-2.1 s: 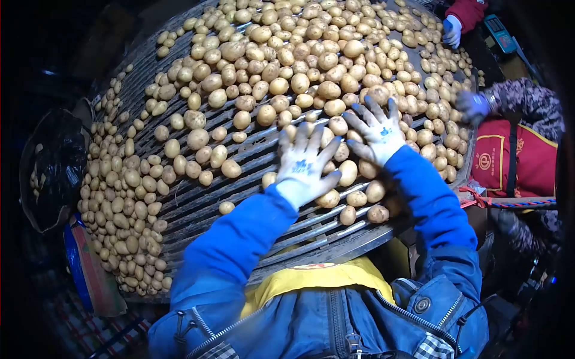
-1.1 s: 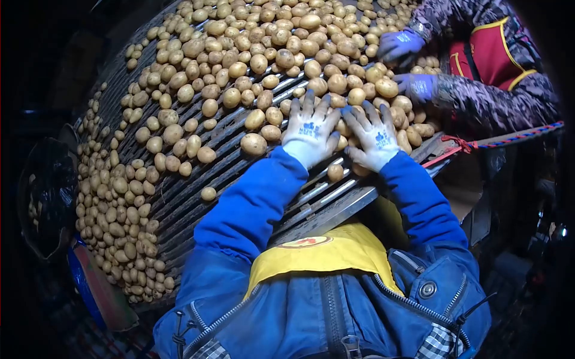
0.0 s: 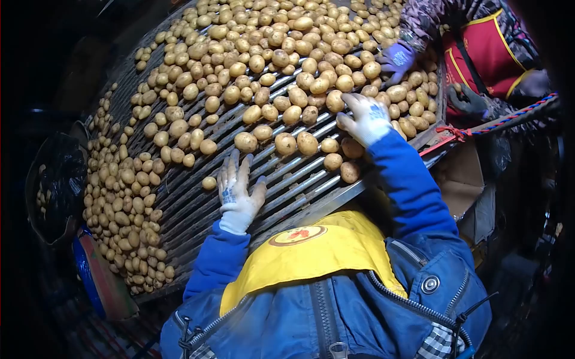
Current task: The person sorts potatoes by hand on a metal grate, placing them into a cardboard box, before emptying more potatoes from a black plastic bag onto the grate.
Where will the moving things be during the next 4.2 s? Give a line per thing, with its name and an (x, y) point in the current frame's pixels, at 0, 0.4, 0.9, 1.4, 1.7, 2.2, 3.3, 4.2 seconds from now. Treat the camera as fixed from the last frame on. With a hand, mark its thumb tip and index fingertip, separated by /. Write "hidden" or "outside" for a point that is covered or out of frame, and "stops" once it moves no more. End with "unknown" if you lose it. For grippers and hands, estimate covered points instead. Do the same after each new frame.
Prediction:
oval yellow potato: (337, 101) (384, 118) hidden hidden hidden hidden hidden hidden
left hand: (261, 182)/(248, 157) (252, 164)/(232, 139) (321, 175)/(314, 134) (224, 162)/(199, 145) (188, 135)/(168, 129) (290, 172)/(287, 151) (277, 137)/(258, 112) (205, 114)/(186, 99)
right hand: (340, 118)/(343, 100) (377, 124)/(385, 104) (363, 148)/(372, 112) (349, 104)/(351, 80) (290, 202)/(271, 189) (324, 152)/(314, 128) (304, 135)/(296, 105) (311, 121)/(305, 104)

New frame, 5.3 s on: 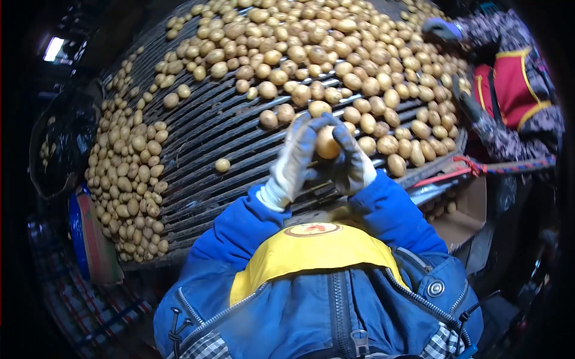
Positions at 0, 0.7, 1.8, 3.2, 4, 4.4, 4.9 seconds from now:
round tan potato: (328, 142) (373, 194) hidden hidden hidden hidden hidden
left hand: (296, 129)/(314, 116) (382, 181)/(382, 179) (249, 110)/(242, 94) (123, 238)/(127, 239) (151, 167)/(146, 156) (101, 199)/(104, 198) (149, 134)/(148, 132)
right hand: (345, 132)/(324, 116) (421, 217)/(409, 198) (327, 127)/(321, 114) (309, 119)/(301, 105) (307, 127)/(295, 106) (311, 127)/(294, 104) (302, 132)/(294, 107)

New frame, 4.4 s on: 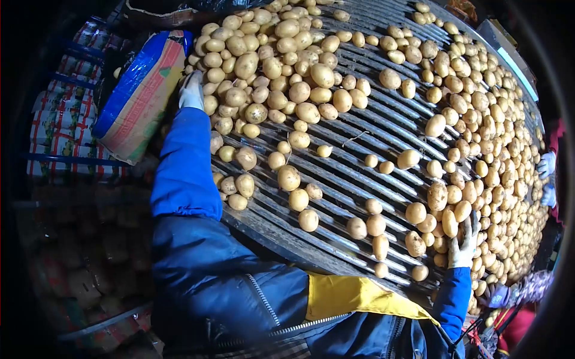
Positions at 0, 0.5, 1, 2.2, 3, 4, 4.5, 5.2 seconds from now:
large scarred potato: hidden hidden hidden (491, 155) (491, 155) (489, 212) (485, 235) (476, 269)
left hand: (201, 70)/(202, 70) (359, 89)/(342, 75) (441, 216)/(459, 191) (437, 277)/(458, 263) (477, 169)/(486, 136) (467, 239)/(473, 220) (467, 201)/(475, 171) (479, 276)/(488, 252)
right hand: (455, 237)/(465, 214) (450, 236)/(465, 218) (433, 283)/(459, 262) (468, 278)/(482, 262) (443, 287)/(466, 264) (487, 220)/(488, 210) (464, 268)/(470, 255) (477, 278)/(484, 258)

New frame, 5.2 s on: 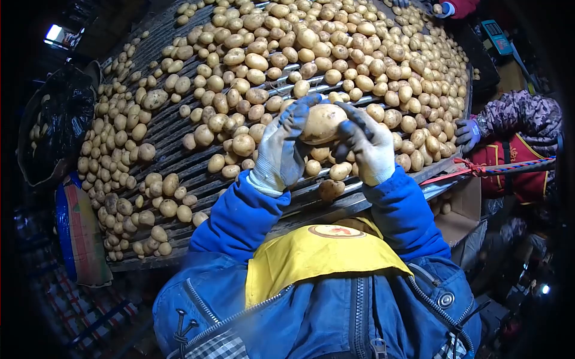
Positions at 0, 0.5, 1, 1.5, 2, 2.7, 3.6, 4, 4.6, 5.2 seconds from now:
large scarred potato: (323, 124) (347, 133) (401, 159) (397, 169) (416, 176) (433, 205) hidden hidden hidden hidden
left hand: (320, 127)/(319, 100) (341, 131)/(346, 119) (387, 167)/(398, 139) (388, 170)/(392, 160) (398, 190)/(416, 165) (422, 181)/(422, 178) (342, 169)/(340, 145) (328, 172)/(324, 139) (326, 159)/(325, 143) (343, 166)/(347, 146)
right hand: (341, 128)/(335, 107) (365, 143)/(369, 114) (410, 171)/(407, 131) (410, 157)/(399, 144) (403, 198)/(423, 151) (418, 221)/(438, 187) (432, 209)/(440, 196) (369, 165)/(362, 151) (366, 125)/(359, 105) (441, 169)/(428, 143)

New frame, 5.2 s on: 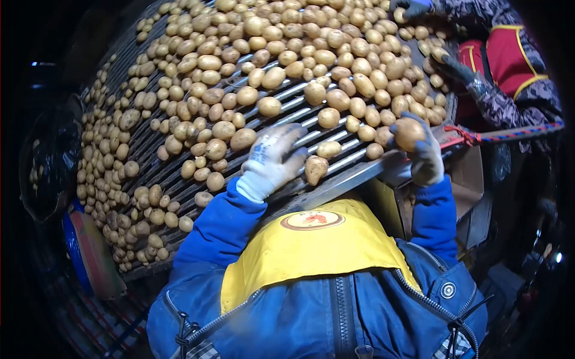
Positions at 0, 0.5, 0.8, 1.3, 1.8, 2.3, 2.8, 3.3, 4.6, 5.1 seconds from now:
round brown potato: (410, 135) (465, 223) (437, 250) hidden hidden hidden hidden hidden hidden hidden
oval yellow potato: hidden hidden hidden hidden hidden (313, 92) (361, 98) hidden hidden hidden
small tan potato: hidden hidden hidden hidden hidden hidden hidden hidden (403, 192) (448, 250)
left hand: (301, 155)/(302, 132) (303, 141)/(308, 127) (312, 148)/(312, 132) (197, 169)/(171, 158) (280, 158)/(275, 130) (229, 174)/(221, 157) (238, 167)/(228, 150) (231, 166)/(215, 147) (299, 143)/(290, 115) (355, 149)/(359, 118)
right hand: (419, 144)/(403, 114) (475, 230)/(467, 209) (454, 244)/(462, 243) (317, 184)/(298, 160) (346, 145)/(333, 129) (324, 95)/(309, 80) (358, 119)/(358, 89) (406, 162)/(415, 141) (418, 177)/(399, 176) (458, 249)/(454, 241)

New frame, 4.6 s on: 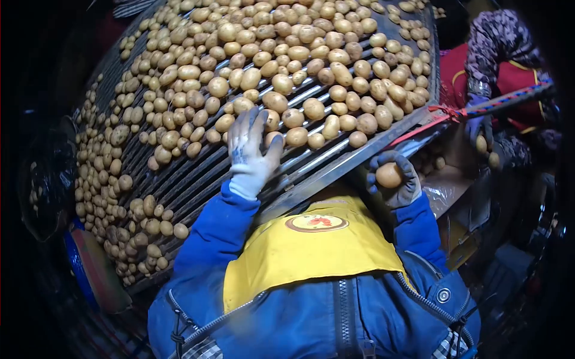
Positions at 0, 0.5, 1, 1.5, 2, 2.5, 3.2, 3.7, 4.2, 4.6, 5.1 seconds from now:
small tan potato: (389, 175) (449, 233) hidden hidden hidden hidden hidden hidden hidden hidden hidden
left hand: (278, 138)/(265, 112) (336, 138)/(337, 107) (336, 137)/(339, 108) (282, 159)/(279, 134) (271, 149)/(271, 126) (207, 89)/(189, 86) (221, 139)/(209, 119) (170, 78)/(157, 78) (197, 87)/(178, 79) (295, 104)/(279, 76) (287, 142)/(276, 110)
right hand: (403, 158)/(383, 159) (459, 230)/(454, 222) (466, 238)/(458, 239) (384, 238)/(376, 232) (369, 216)/(357, 206) (369, 218)/(361, 204) (306, 168)/(294, 146) (204, 109)/(186, 90) (213, 85)/(199, 60) (289, 80)/(279, 53) (305, 98)/(296, 73)

